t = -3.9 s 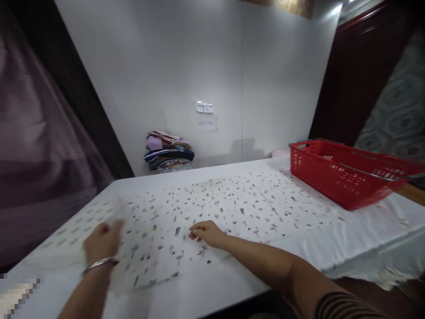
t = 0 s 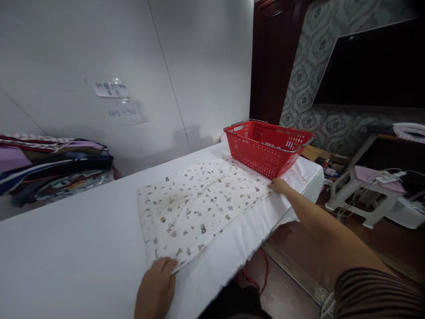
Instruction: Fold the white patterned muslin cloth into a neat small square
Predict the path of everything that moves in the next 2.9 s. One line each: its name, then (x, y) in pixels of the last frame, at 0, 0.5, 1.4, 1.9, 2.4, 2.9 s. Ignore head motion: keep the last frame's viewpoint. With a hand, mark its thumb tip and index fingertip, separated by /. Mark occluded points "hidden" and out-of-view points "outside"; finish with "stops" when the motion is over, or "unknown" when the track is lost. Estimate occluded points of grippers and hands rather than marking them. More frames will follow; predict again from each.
left hand: (166, 273)/(176, 263) (183, 253)/(188, 253) (192, 246)/(198, 240) (192, 236)/(194, 234) (192, 234)/(193, 231) (193, 246)/(201, 239)
right hand: (269, 186)/(271, 186) (270, 186)/(271, 188) (266, 198)/(260, 196) (263, 198)/(258, 197) (258, 198)/(256, 199) (262, 197)/(262, 200)

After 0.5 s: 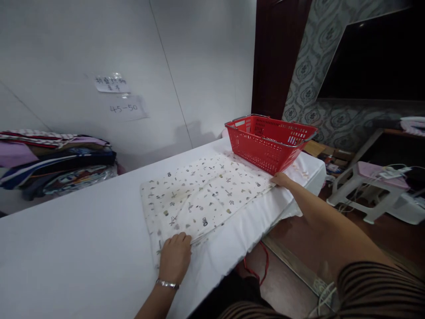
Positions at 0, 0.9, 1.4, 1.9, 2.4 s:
left hand: (185, 244)/(191, 245) (194, 238)/(200, 232) (194, 229)/(196, 226) (194, 226)/(195, 224) (195, 238)/(203, 232)
right hand: (271, 181)/(272, 183) (267, 192)/(261, 191) (264, 193)/(259, 192) (259, 192)/(256, 193) (263, 191)/(262, 195)

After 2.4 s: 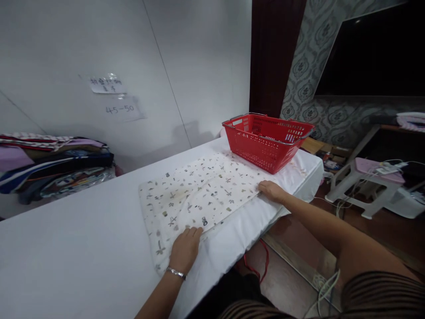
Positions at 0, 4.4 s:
white patterned muslin cloth: (198, 195) (143, 239)
left hand: (194, 238)/(202, 231) outside
right hand: (261, 189)/(261, 193) (225, 219)/(223, 220)

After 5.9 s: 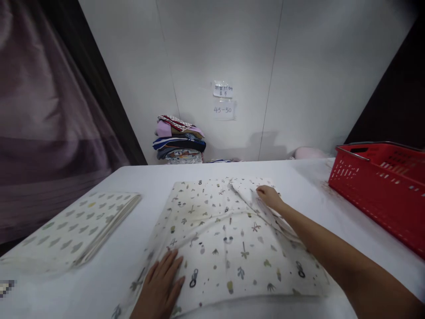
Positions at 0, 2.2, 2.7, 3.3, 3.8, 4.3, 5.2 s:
white patterned muslin cloth: (224, 232) (228, 233) (234, 235) (233, 236) (228, 237) stops
left hand: (181, 282)/(185, 258) (180, 275)/(183, 258) outside/(152, 312) outside/(164, 314) (189, 301)/(196, 294) (205, 308)/(212, 306) (217, 304)/(221, 303)
right hand: (258, 194)/(255, 195) (301, 220)/(300, 224) (336, 275)/(327, 257) (316, 286)/(310, 272) (252, 297)/(245, 290) (251, 289)/(244, 285) (251, 301)/(240, 291)

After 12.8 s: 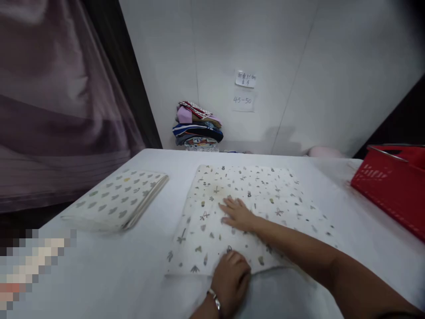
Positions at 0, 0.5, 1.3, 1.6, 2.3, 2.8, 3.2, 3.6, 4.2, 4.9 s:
white patterned muslin cloth: (249, 206) (248, 208) (251, 209) (245, 212) (252, 209) (258, 214) stops
left hand: (246, 275)/(251, 277) (244, 276)/(252, 273) (262, 272)/(267, 268) (258, 276)/(264, 267) (262, 266)/(264, 263) (264, 259)/(265, 260) (263, 257)/(265, 254) (265, 255)/(269, 253) (265, 261)/(268, 259) (270, 259)/(270, 262)
right hand: (223, 218)/(221, 203) (306, 232)/(303, 219) (267, 192)/(262, 190) (267, 181)/(265, 178) (337, 252)/(325, 241) (315, 264)/(303, 255) (314, 258)/(302, 251) (314, 258)/(304, 255) (315, 264)/(304, 262) (318, 259)/(305, 257)

